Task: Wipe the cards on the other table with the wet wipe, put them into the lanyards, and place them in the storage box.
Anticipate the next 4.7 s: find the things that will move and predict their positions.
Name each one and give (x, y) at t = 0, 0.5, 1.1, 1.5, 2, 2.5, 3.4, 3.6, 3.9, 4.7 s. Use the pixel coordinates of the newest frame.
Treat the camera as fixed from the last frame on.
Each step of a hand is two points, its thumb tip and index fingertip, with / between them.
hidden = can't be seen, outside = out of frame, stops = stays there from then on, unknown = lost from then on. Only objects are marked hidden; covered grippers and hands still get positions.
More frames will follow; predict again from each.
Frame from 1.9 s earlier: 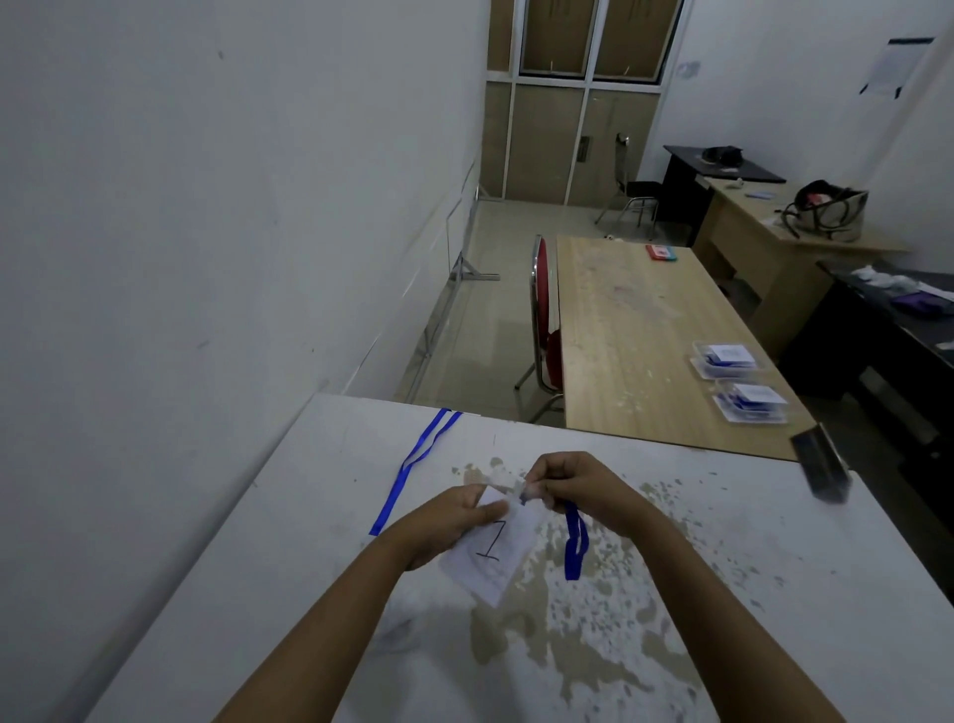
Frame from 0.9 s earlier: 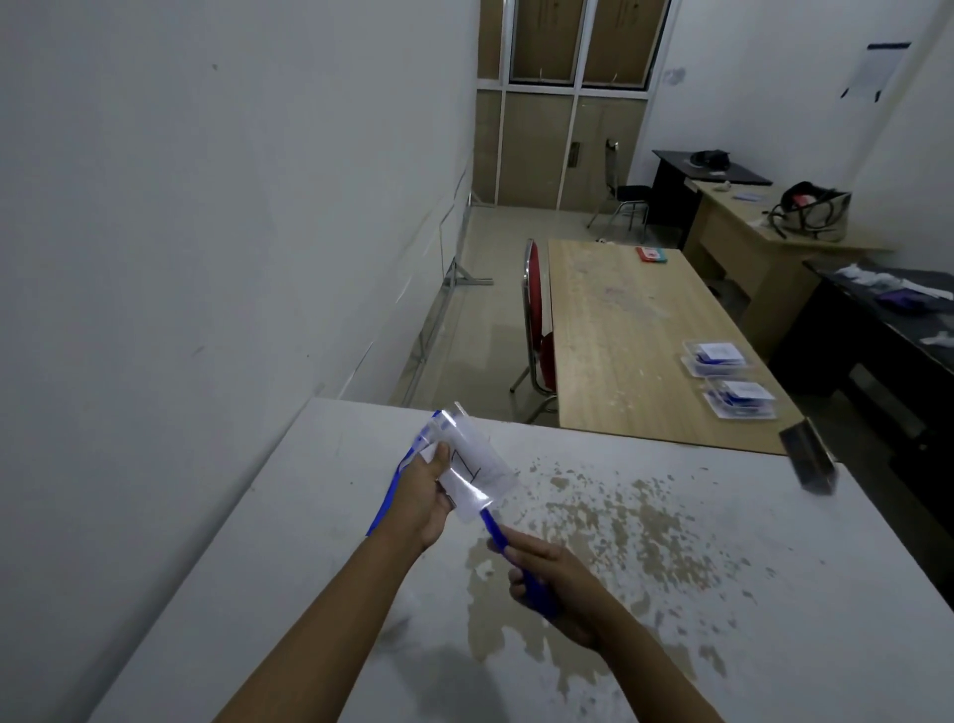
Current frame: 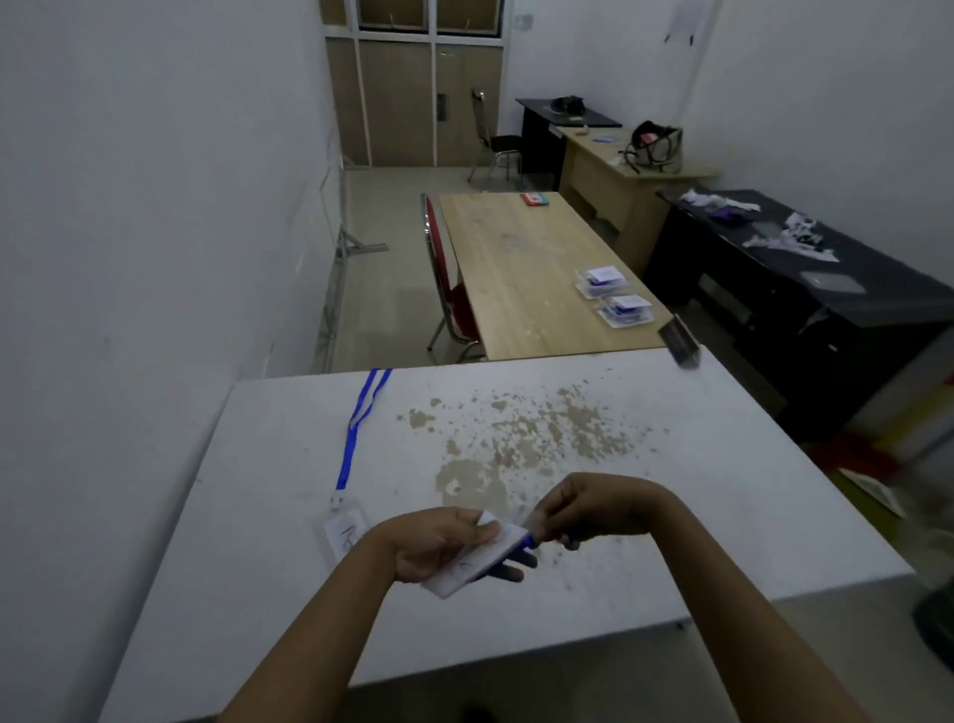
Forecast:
card marked 1 in clear holder with blue lanyard: (477, 555) (623, 561) outside outside outside outside (755, 266) (718, 256) (667, 257) (642, 274)
left hand: (498, 522)/(520, 538) (602, 521)/(616, 518) outside/(939, 583) outside outside (929, 365)/(929, 374) (721, 279)/(719, 281) (688, 272)/(686, 276) (642, 277)/(637, 281) (621, 306)/(623, 306)
right hand: (536, 526)/(522, 533) (646, 570)/(632, 547) outside/(952, 579) outside outside (947, 382)/(923, 384) (739, 280)/(728, 283) (700, 275)/(691, 278) (650, 277)/(640, 283) (632, 293)/(621, 289)

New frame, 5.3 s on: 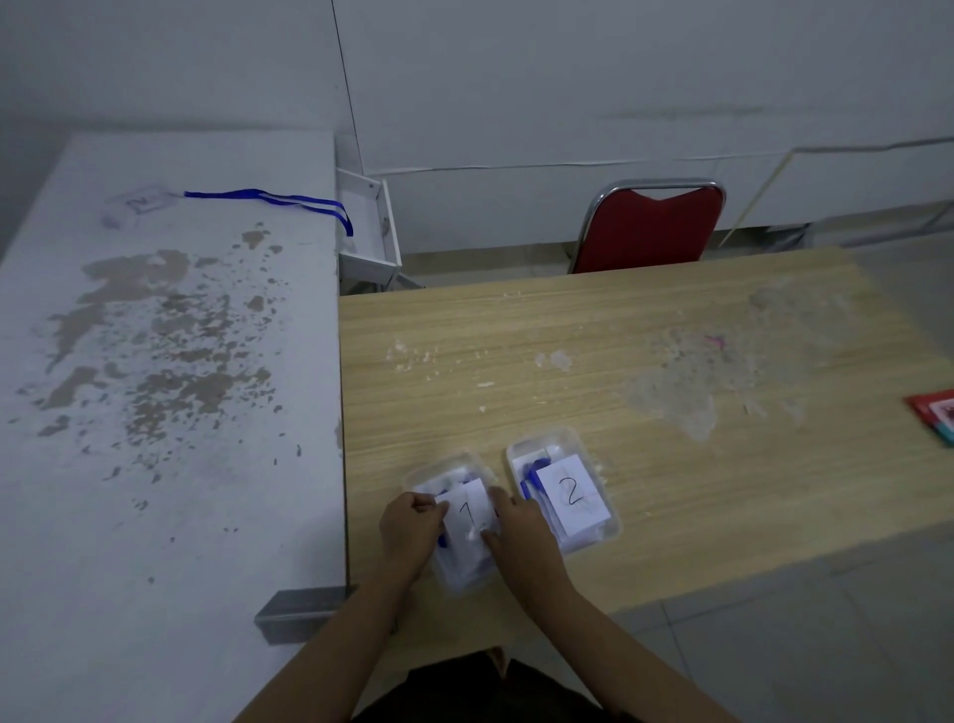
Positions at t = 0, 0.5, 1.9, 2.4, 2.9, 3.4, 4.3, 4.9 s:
left hand: (444, 502)/(438, 509) (451, 505)/(430, 492) outside/(1, 712) outside outside outside outside (1, 169)/outside
right hand: (487, 521)/(488, 491) (483, 521)/(477, 493) (97, 665)/(92, 652) outside outside outside outside (86, 216)/(115, 212)

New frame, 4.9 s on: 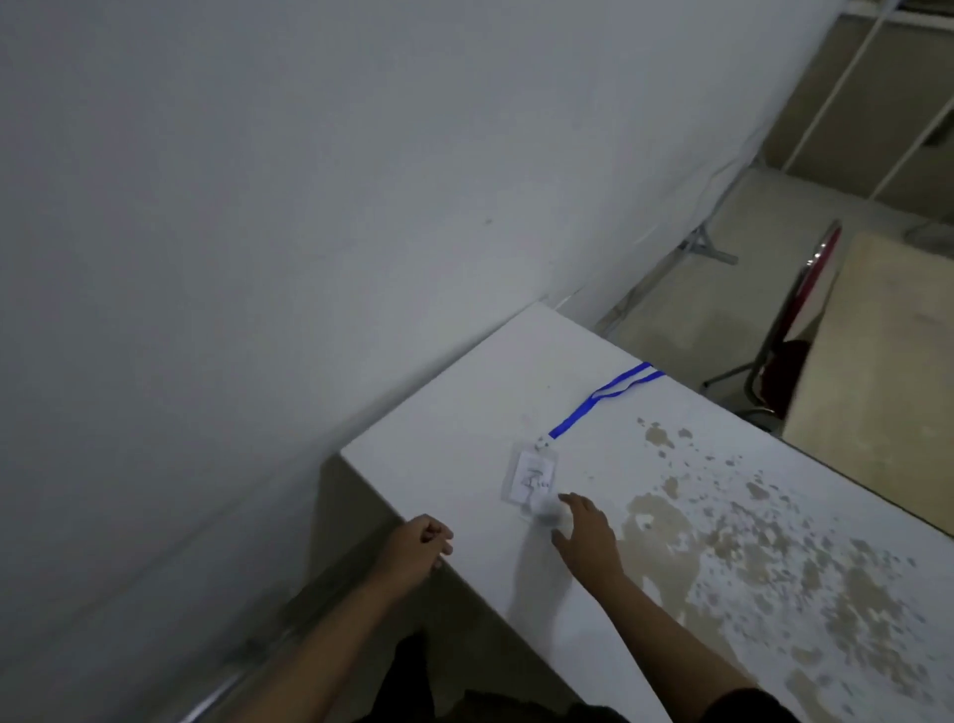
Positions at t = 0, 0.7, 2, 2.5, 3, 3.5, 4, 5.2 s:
white wet wipe: (546, 507) (589, 478) (538, 484) (549, 457) (536, 451) (542, 459) (540, 477) (526, 511)
left hand: (434, 544)/(447, 543) (511, 474)/(518, 478) (511, 506)/(522, 444) (510, 499)/(519, 441) stops
right hand: (553, 527)/(560, 501) (585, 467)/(591, 483) (532, 509)/(534, 504) (537, 467)/(543, 456) (522, 470)/(530, 461) (520, 480)/(532, 469) (531, 496)/(538, 480) (522, 501)/(535, 506)

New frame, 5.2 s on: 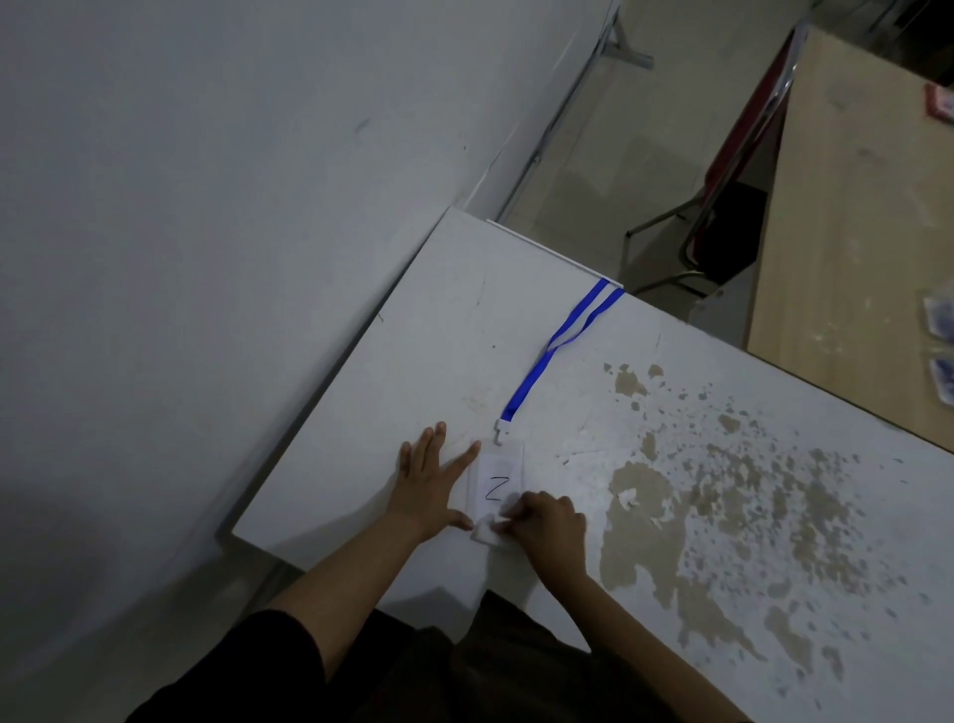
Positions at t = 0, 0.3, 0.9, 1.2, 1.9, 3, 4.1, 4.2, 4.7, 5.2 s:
white wet wipe: (499, 528) (494, 490) (512, 457) (507, 514) (512, 511) (495, 485) (510, 457) (495, 491) (505, 516) (507, 515)
left hand: (473, 521)/(472, 437) (474, 520)/(473, 438) (474, 522)/(473, 438) (473, 522)/(472, 438) (467, 504)/(473, 439) (467, 507)/(473, 439) (468, 509)/(473, 440) (473, 508)/(473, 440) (473, 479)/(474, 440) (470, 474)/(473, 438)
right hand: (493, 518)/(508, 518) (485, 481)/(511, 480) (503, 446)/(525, 453) (501, 502)/(527, 505) (504, 500)/(530, 504) (501, 471)/(521, 482) (501, 449)/(522, 460) (489, 479)/(512, 488) (504, 504)/(530, 514) (498, 514)/(519, 520)

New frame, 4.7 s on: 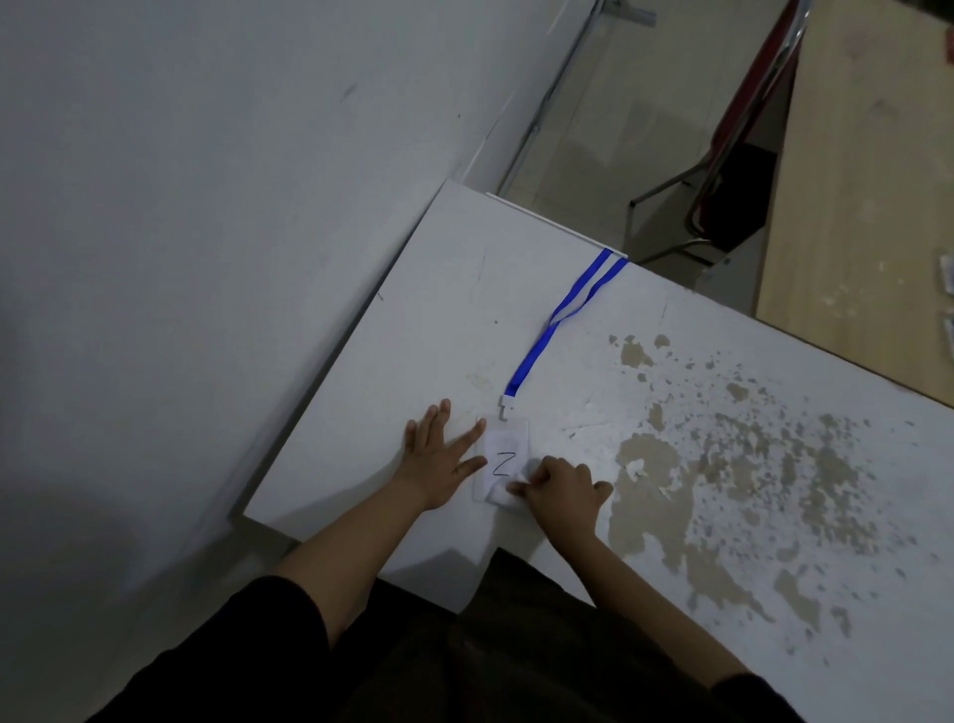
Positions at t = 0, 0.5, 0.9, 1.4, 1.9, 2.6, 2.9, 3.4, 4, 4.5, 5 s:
card marked 2 in clear holder with blue lanyard: (504, 462) (504, 463) (502, 463) (495, 464) (493, 464) (503, 464) (508, 464) (487, 477) (486, 463) (536, 381) (567, 271)
white wet wipe: (513, 490) (507, 489) (499, 477) (500, 440) (524, 437) (575, 534) (651, 513) (621, 647) stops
left hand: (480, 455)/(479, 417) (477, 450)/(478, 415) (477, 449)/(478, 414) (476, 447)/(479, 415) (474, 447)/(479, 416) (483, 452)/(477, 414) (507, 467)/(468, 416) (472, 476)/(457, 439) (489, 441)/(484, 432) (530, 355)/(540, 351) (549, 243)/(555, 231)
right hand: (511, 479)/(537, 488) (505, 489)/(527, 494) (497, 478)/(519, 484) (489, 447)/(511, 458) (494, 440)/(513, 450) (535, 482)/(557, 492) (591, 474)/(601, 470) (531, 465)/(535, 451) (566, 425)/(548, 443) (606, 370)/(552, 373) (560, 413)/(530, 398)

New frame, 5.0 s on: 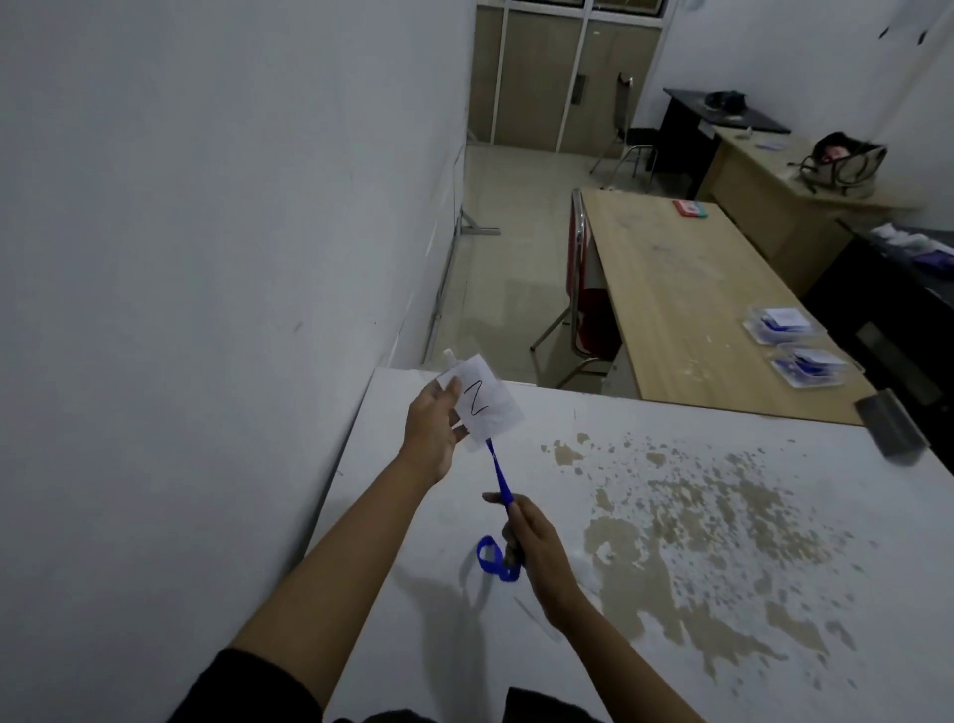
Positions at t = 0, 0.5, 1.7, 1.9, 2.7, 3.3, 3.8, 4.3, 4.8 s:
card marked 2 in clear holder with blue lanyard: (479, 398) (481, 452) (522, 468) (511, 432) (505, 468) (548, 503) (695, 593) outside outside
left hand: (458, 382)/(462, 375) (489, 423)/(486, 430) (522, 438)/(533, 440) (497, 406)/(513, 406) (512, 445)/(519, 452) (552, 470)/(559, 470) (697, 556)/(709, 552) outside outside
right hand: (512, 507)/(486, 504) (548, 521)/(534, 518) (551, 432)/(540, 428) (550, 458)/(536, 449) (559, 493)/(538, 483) (583, 470)/(569, 460) (711, 577)/(697, 562) outside outside

